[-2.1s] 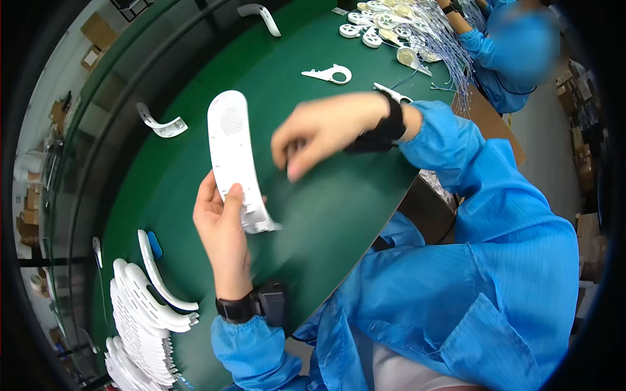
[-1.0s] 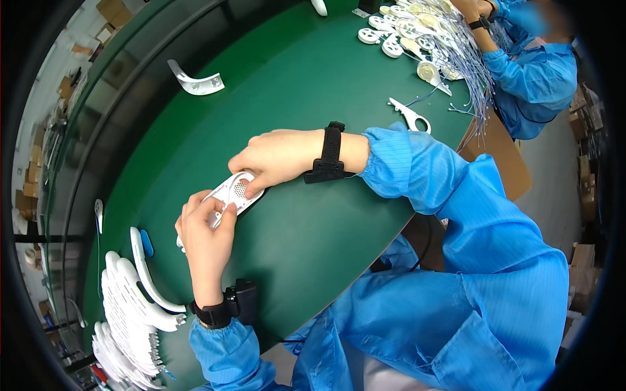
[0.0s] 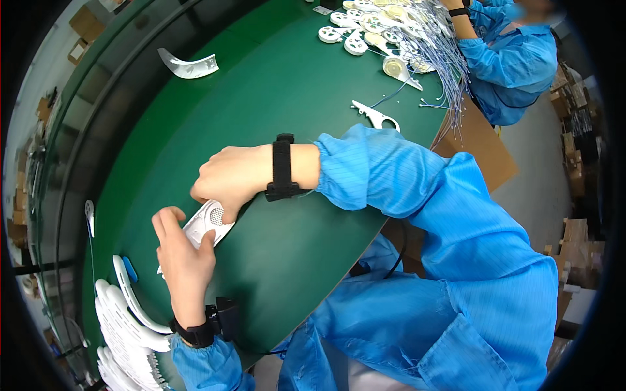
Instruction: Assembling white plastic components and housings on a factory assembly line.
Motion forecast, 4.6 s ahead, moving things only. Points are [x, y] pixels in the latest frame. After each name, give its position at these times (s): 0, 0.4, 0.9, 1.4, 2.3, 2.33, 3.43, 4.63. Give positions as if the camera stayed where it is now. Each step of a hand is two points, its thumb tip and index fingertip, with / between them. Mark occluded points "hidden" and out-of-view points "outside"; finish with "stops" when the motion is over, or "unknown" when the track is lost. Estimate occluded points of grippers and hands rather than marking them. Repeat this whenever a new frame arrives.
white curved housing with grille: [201, 231] [190, 247] [158, 125] [204, 41] stops
white curved housing with grille: [187, 67] [187, 67] [187, 67] [230, 22] [173, 243] [171, 250] [157, 280] [123, 284]
white ring bracket: [378, 117] [378, 117] hidden hidden [382, 122] [387, 121] [181, 208] [154, 241]
left hand: [205, 229]/[190, 231] [211, 231]/[195, 227] [158, 242]/[141, 229] [182, 239]/[175, 230] [179, 204]/[178, 187] [178, 206]/[175, 188] [173, 243]/[163, 229] [162, 244]/[162, 246]
right hand: [228, 213]/[217, 197] [215, 219]/[225, 199] [194, 123]/[211, 119] [257, 23]/[261, 22] [368, 132]/[375, 107] [375, 132]/[383, 106] [199, 194]/[205, 180] [175, 239]/[166, 211]

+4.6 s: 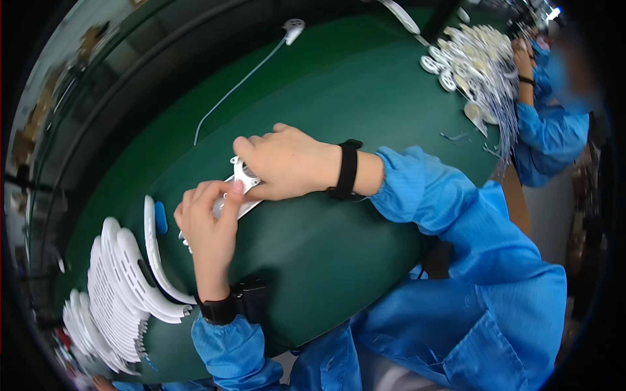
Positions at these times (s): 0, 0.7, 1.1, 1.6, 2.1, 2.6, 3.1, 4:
white curved housing with grille: [225, 205] [258, 186] [266, 188] [267, 189] [267, 187] [274, 185] [275, 183] [273, 192]
white ring bracket: [243, 178] [255, 178] [257, 185] [259, 196] [259, 200] [261, 193] stops
left hand: [240, 188]/[232, 193] [250, 188]/[242, 191] [259, 198]/[247, 200] [257, 209]/[239, 191] [256, 215]/[244, 217] [255, 215]/[245, 217] [260, 215]/[251, 216] [259, 206]/[243, 186]
right hand: [252, 190]/[254, 155] [262, 185]/[266, 172] [273, 193]/[263, 176] [282, 197]/[268, 181] [276, 203]/[259, 192] [276, 200]/[267, 187] [281, 199]/[272, 188] [277, 197]/[265, 181]

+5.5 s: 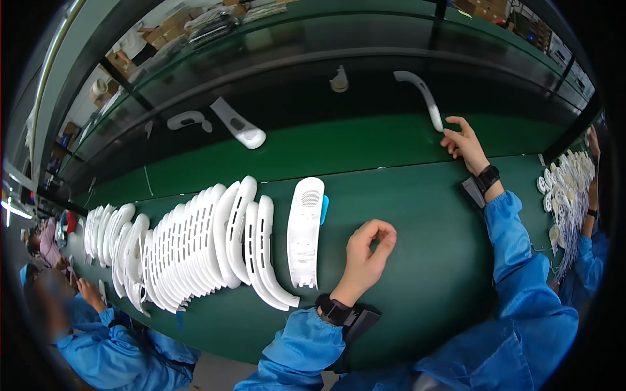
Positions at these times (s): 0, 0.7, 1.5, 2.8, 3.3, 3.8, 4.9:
white curved slotted housing: [304, 233] [285, 240] [284, 227] stops
white curved housing with grille: [238, 124] [238, 124] [300, 104] [415, 240] [410, 235] [350, 245] [391, 230]
left hand: [391, 234]/[392, 233] [344, 221]/[331, 213] [314, 217]/[301, 218] [414, 228]/[396, 225] [403, 231]/[387, 229] [379, 248]/[372, 252] [388, 234]/[384, 235]
right hand: [445, 128]/[445, 120] [407, 146]/[405, 138] [322, 126]/[328, 121] [554, 286]/[552, 281] [446, 310]/[448, 311] [447, 302]/[447, 308] [491, 299]/[489, 295]

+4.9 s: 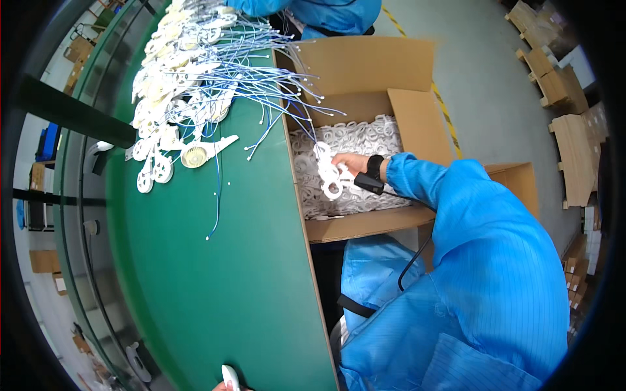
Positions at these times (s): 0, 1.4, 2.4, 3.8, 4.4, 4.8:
white curved housing with grille: [231, 379] [248, 390] [260, 388] [238, 389] stops
white curved housing: outside outside [118, 297] [156, 313] [151, 343] [151, 343]
bunch of white ring brackets: [332, 173] [196, 281] [180, 266] stops
white ring bracket: hidden hidden hidden hidden [213, 356] [217, 384]
left hand: [234, 386]/[236, 383] outside outside outside outside outside/[229, 389]
right hand: [331, 164]/[325, 167] [174, 296]/[156, 254] [110, 281]/[105, 275] [213, 309]/[197, 306] [219, 359]/[213, 350] [215, 389]/[210, 379]

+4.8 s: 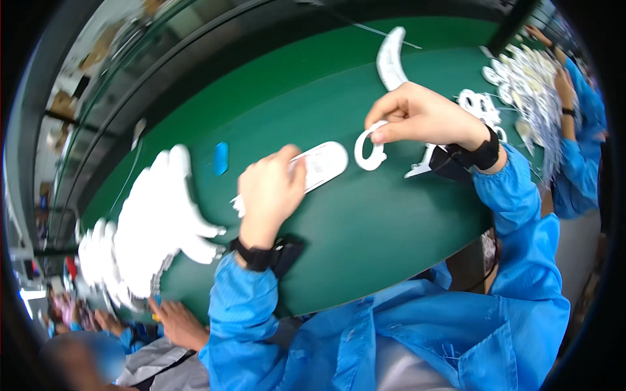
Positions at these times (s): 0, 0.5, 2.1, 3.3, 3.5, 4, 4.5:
white curved housing with grille: [298, 174] [282, 181] [295, 171] [296, 170] [287, 180] [288, 189] [291, 190]
white curved housing: [390, 61] [390, 61] [444, 28] [402, 101] stops
white ring bracket: [371, 147] [344, 144] [308, 157] [310, 157] [300, 172] [306, 173] [301, 171]
left hand: [298, 162]/[291, 161] [286, 161]/[284, 161] [301, 176]/[294, 174] [301, 176]/[290, 178] [292, 187]/[285, 185] [299, 189]/[292, 186] [292, 189]/[282, 195]
right hand: [369, 144]/[366, 137] [346, 135]/[342, 128] [404, 38]/[395, 32] [341, 182]/[327, 151] [317, 169]/[307, 138] [314, 176]/[306, 166] [313, 179]/[308, 167]

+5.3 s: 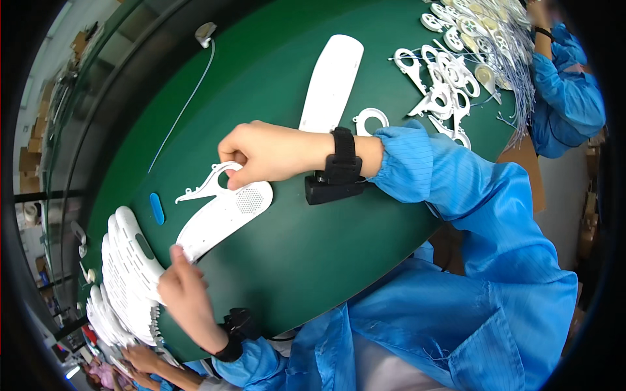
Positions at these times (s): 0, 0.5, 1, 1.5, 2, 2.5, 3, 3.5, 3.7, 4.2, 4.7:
white curved housing with grille: [221, 219] [224, 212] [227, 212] [223, 221] [227, 222] [224, 224] [221, 218] [208, 225] [197, 157] [239, 16] [239, 16]
white curved housing: [331, 84] [331, 84] [331, 84] [331, 84] [331, 84] [331, 84] [331, 84] [331, 84] [331, 84] [331, 84] [316, 104]
white ring bracket: [215, 182] [241, 184] [240, 200] [241, 208] [244, 209] [238, 212] [232, 206] hidden hidden hidden hidden
white ring bracket: [370, 123] [370, 123] [370, 123] [370, 123] [370, 123] [370, 123] [370, 123] [370, 123] [370, 123] [370, 123] [370, 166]
left hand: [173, 243]/[192, 275] [212, 206]/[204, 204] [232, 222]/[226, 223] [241, 230]/[231, 233] [244, 232]/[232, 235] [238, 227]/[227, 231] [226, 216]/[208, 204] [130, 227]/[135, 199] [127, 254]/[130, 236] [226, 195]/[223, 187] [320, 127]/[297, 82]
right hand: [232, 188]/[241, 175] [254, 188]/[255, 173] [256, 199]/[253, 186] [261, 206]/[254, 193] [261, 207]/[238, 185] [258, 206]/[235, 190] [232, 207]/[241, 185] [227, 206]/[239, 184] [219, 140]/[242, 122] [345, 43]/[348, 38] [383, 159]/[378, 147]

